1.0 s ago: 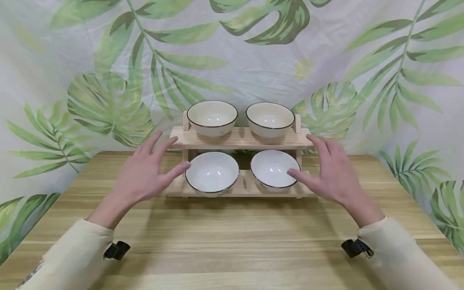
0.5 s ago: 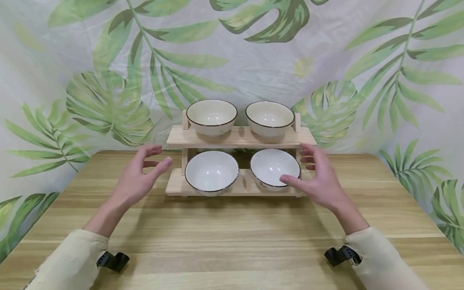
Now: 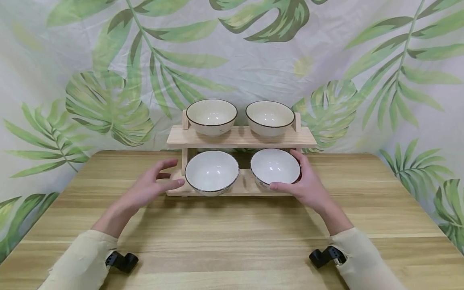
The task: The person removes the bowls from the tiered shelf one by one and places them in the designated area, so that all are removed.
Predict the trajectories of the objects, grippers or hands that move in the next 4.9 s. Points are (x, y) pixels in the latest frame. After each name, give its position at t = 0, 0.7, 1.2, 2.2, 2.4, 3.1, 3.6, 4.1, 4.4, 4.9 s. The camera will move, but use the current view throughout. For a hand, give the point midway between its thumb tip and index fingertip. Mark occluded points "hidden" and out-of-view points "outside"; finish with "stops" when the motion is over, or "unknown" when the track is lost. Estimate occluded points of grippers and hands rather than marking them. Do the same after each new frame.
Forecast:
white bowl with brown rim: (276, 170) (275, 169) (275, 169) (277, 177) (278, 180) (267, 198) (252, 213) (240, 218) (234, 220) (224, 225)
right hand: (272, 166) (272, 167) (270, 168) (272, 175) (272, 177) (263, 195) (249, 207) (237, 212) (232, 213) (223, 218)

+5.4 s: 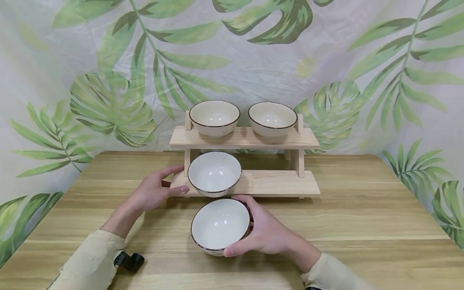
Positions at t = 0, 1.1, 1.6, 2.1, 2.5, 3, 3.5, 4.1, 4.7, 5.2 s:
white bowl with brown rim: (220, 227) (213, 237) stops
right hand: (220, 219) (218, 222) (219, 218) (228, 206) (233, 197) (231, 182) (224, 174) (214, 170) stops

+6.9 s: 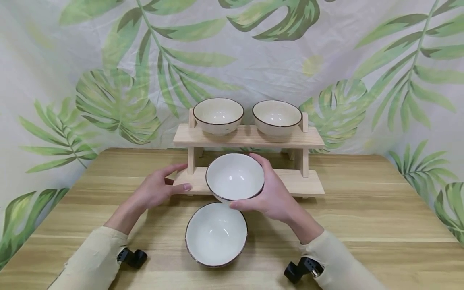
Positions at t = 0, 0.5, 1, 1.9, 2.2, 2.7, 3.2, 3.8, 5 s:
white bowl with brown rim: (235, 179) (254, 185) (266, 197) (278, 220) (278, 223) (277, 226) (276, 227) stops
right hand: (232, 175) (250, 183) (263, 195) (275, 215) (275, 219) (275, 220) (274, 224) (274, 226) (284, 185)

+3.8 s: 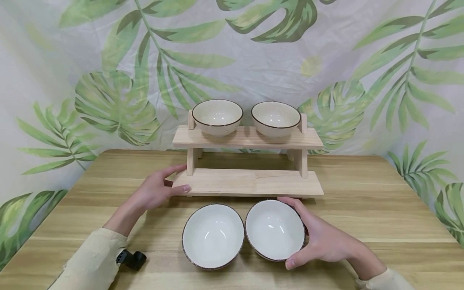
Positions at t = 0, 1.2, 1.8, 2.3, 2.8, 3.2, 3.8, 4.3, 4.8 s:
right hand: (273, 227) (284, 186) (290, 144) (283, 128) (272, 122) (269, 119) (271, 115) (270, 115) (275, 118)

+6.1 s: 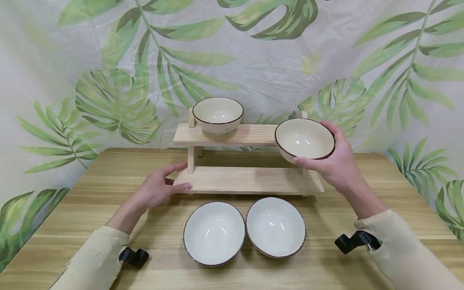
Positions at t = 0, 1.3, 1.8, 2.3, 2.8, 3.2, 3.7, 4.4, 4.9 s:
cream bowl with brown rim: (304, 142) (336, 196) (336, 216) (334, 223) (334, 226) (334, 226) (328, 229) stops
right hand: (299, 139) (332, 197) (334, 214) (332, 220) (331, 223) (331, 223) (328, 202) (302, 152) (273, 131)

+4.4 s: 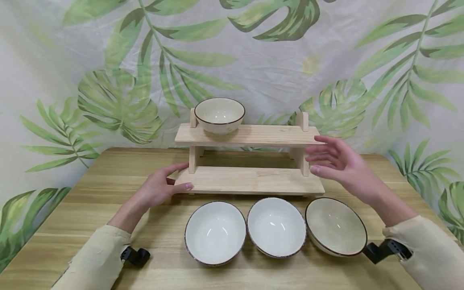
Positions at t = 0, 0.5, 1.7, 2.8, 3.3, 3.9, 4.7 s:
cream bowl with brown rim: (220, 116) (220, 116) (220, 116) (219, 115) (219, 115) (221, 117) (241, 124)
right hand: (303, 153) (275, 132) (234, 115) (217, 113) (216, 113) (218, 114) (238, 120)

